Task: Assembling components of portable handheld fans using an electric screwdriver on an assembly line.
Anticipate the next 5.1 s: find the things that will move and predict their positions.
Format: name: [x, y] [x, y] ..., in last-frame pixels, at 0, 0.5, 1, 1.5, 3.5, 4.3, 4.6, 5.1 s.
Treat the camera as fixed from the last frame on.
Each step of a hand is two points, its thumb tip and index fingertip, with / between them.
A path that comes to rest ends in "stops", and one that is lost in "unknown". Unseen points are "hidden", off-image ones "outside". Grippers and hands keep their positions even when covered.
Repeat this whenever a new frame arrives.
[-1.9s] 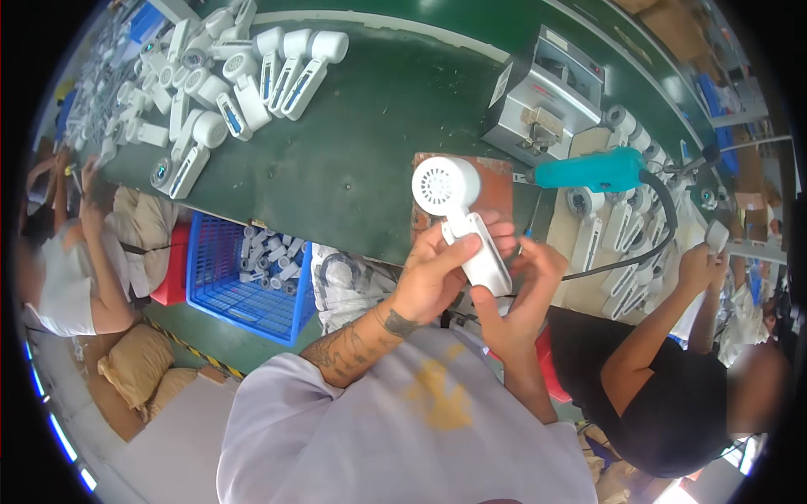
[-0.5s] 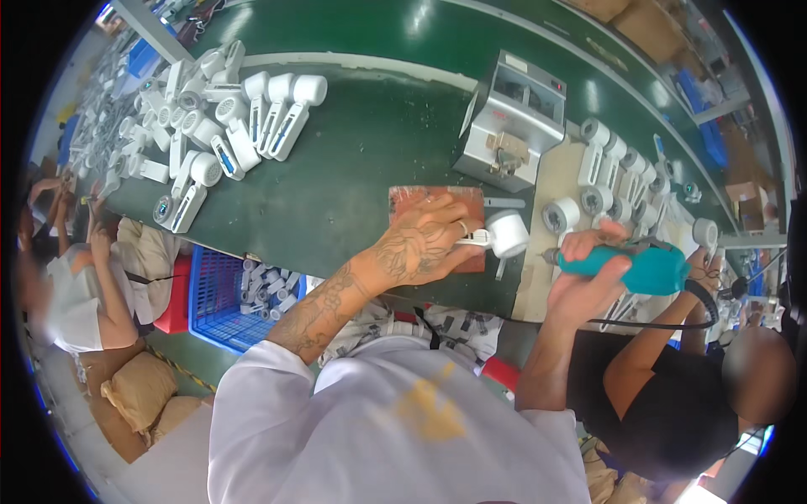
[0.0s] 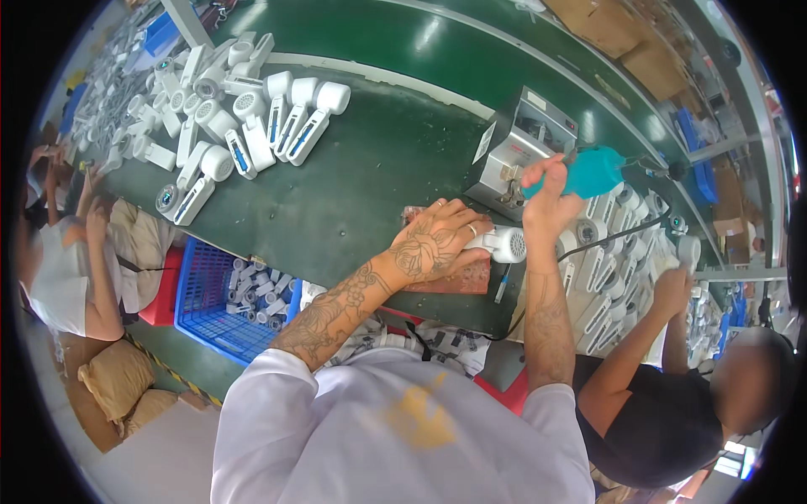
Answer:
teal electric screwdriver: [580, 176] [572, 209] [563, 200] [578, 176] [592, 358] [599, 303] [601, 196] [584, 205]
white handheld fan: hidden hidden hidden hidden [564, 260] [506, 259] [490, 243] [489, 240]
left hand: [479, 256]/[487, 227] [480, 255]/[484, 225] [480, 254]/[483, 223] [477, 247]/[486, 224] [577, 289]/[556, 273] [482, 268]/[486, 253] [479, 250]/[485, 228] [479, 253]/[487, 224]
right hand: [558, 160]/[545, 158] [548, 193]/[538, 183] [541, 189]/[528, 193] [561, 159]/[548, 159] [572, 362]/[568, 327] [600, 308]/[565, 271] [592, 185]/[569, 166] [569, 191]/[546, 180]

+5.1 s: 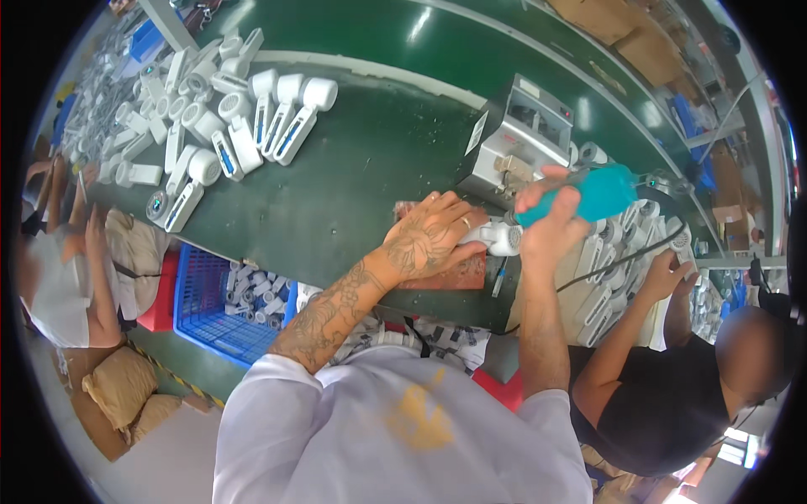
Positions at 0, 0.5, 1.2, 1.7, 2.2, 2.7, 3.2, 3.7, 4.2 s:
teal electric screwdriver: [583, 198] [561, 195] [577, 160] [570, 227] [572, 233] [587, 332] [585, 371] [590, 326] [600, 240]
white handheld fan: [484, 236] [478, 235] [484, 237] [481, 237] [488, 247] [176, 86] hidden hidden hidden
white handheld fan: hidden hidden hidden hidden hidden [566, 264] [568, 254] [504, 256] [489, 256]
left hand: [475, 247]/[482, 217] [476, 246]/[480, 216] [475, 243]/[482, 218] [476, 247]/[478, 224] [465, 262]/[471, 241] [185, 99]/[175, 90] [573, 266]/[565, 258] [480, 268]/[483, 248] [482, 259]/[480, 245]
right hand: [566, 182]/[543, 171] [545, 187]/[523, 187] [566, 150]/[545, 150] [559, 222]/[535, 203] [558, 231]/[546, 219] [585, 344]/[558, 301] [574, 387]/[553, 340] [590, 336]/[559, 295] [602, 241]/[564, 196]

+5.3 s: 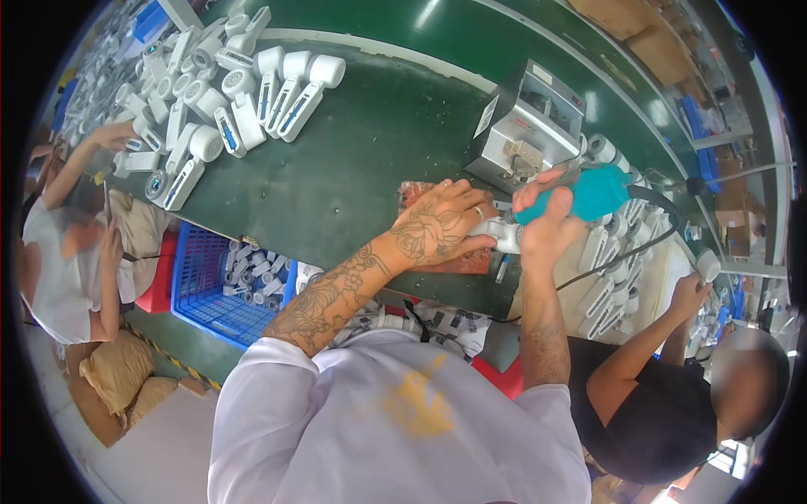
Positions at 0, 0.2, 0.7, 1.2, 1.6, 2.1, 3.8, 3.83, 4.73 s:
teal electric screwdriver: [577, 198] [581, 196] [597, 153] [599, 211] [579, 225] [611, 277] [603, 262] [603, 260] [591, 162]
white handheld fan: [488, 231] [487, 229] [486, 230] [492, 232] [494, 228] [492, 252] hidden hidden hidden
left hand: [489, 244]/[490, 211] [491, 244]/[489, 209] [485, 230]/[486, 210] [486, 231]/[492, 211] [486, 235]/[493, 213] [470, 253]/[477, 238] [480, 247]/[486, 232] [482, 250]/[487, 234] [484, 237]/[489, 209]
right hand: [565, 188]/[545, 175] [566, 188]/[544, 184] [582, 135]/[566, 133] [589, 194]/[564, 179] [566, 216]/[545, 204] [620, 277]/[595, 234] [612, 276]/[569, 219] [611, 275]/[567, 216] [588, 152]/[560, 145]

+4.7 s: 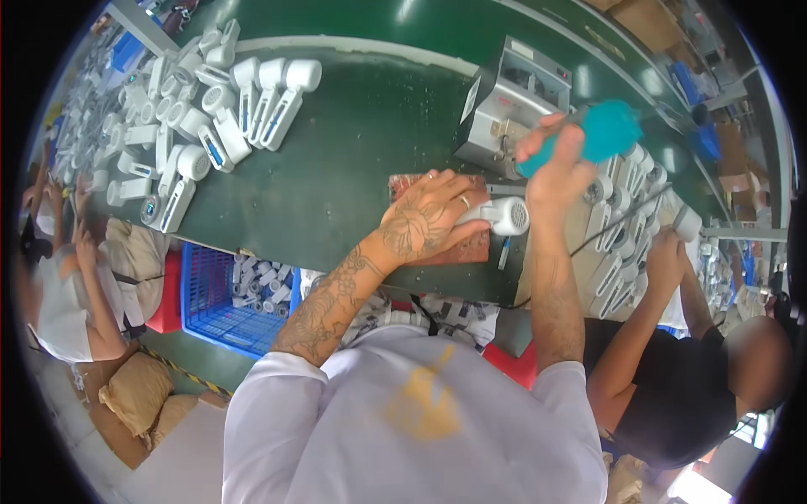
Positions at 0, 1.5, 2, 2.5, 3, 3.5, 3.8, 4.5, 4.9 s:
teal electric screwdriver: [585, 139] [578, 204] [585, 210] [579, 207] [593, 201] [575, 188] [589, 167] [593, 201] [585, 209]
white handheld fan: [488, 214] [487, 231] [487, 230] [483, 227] [491, 228] [489, 226] [490, 216] stops
left hand: [482, 226]/[485, 197] [478, 225]/[473, 209] [477, 223]/[472, 209] [479, 231]/[474, 207] [481, 237]/[484, 210] [481, 236]/[480, 208] [481, 226]/[480, 199] [480, 219]/[485, 193] [480, 221]/[485, 196]
right hand: [581, 129]/[551, 124] [601, 210]/[541, 165] [599, 223]/[539, 172] [588, 221]/[537, 173] [587, 203]/[551, 169] [563, 188]/[534, 180] [582, 155]/[549, 141] [588, 194]/[553, 169] [579, 209]/[549, 181]

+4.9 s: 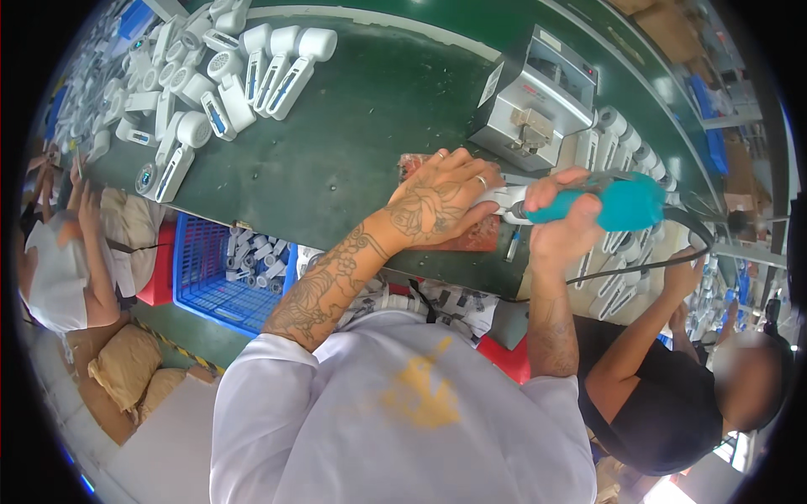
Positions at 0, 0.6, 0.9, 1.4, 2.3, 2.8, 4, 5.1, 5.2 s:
teal electric screwdriver: [600, 204] [599, 208] [603, 214] [596, 205] [609, 319] [606, 344] [608, 119] [589, 156] [591, 151]
white handheld fan: hidden hidden hidden hidden [565, 238] [568, 219] [500, 204] stops
left hand: [489, 207]/[496, 182] [483, 217]/[485, 207] [481, 213]/[486, 201] [489, 210]/[495, 190] [211, 109]/[204, 85] [576, 240]/[560, 223] [497, 218]/[498, 186] [498, 212]/[496, 174] [496, 213]/[493, 177]
right hand: [596, 204]/[565, 172] [605, 218]/[561, 167] [609, 222]/[567, 170] [596, 208]/[561, 177] [613, 332]/[584, 278] [598, 364]/[575, 312] [603, 107]/[575, 99] [581, 152]/[552, 141] [585, 146]/[555, 138]

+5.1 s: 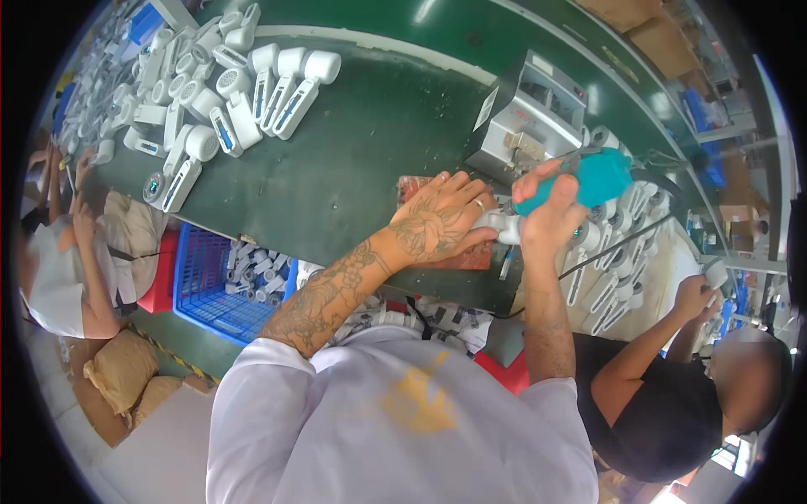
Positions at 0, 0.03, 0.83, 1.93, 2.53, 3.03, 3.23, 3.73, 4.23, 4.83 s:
teal electric screwdriver: [577, 181] [579, 176] [602, 217] [600, 323] [577, 333] [586, 325] [587, 307] [605, 250] [588, 227] [589, 222]
white handheld fan: hidden hidden hidden hidden [581, 156] [622, 191] [565, 238] [504, 229] [492, 237] [492, 241]
left hand: [491, 235]/[490, 198] [490, 236]/[487, 202] [485, 229]/[487, 205] [294, 136]/[284, 116] [591, 198]/[586, 186] [594, 199]/[597, 181] [533, 244]/[543, 220] [481, 240]/[483, 221] [482, 247]/[490, 222] [486, 246]/[478, 227]
right hand: [569, 178]/[543, 168] [573, 173]/[546, 164] [599, 216]/[565, 180] [611, 337]/[579, 287] [564, 345]/[553, 303] [569, 333]/[566, 301] [578, 313]/[569, 280] [608, 266]/[563, 207] [590, 241]/[549, 189] [588, 235]/[544, 182]

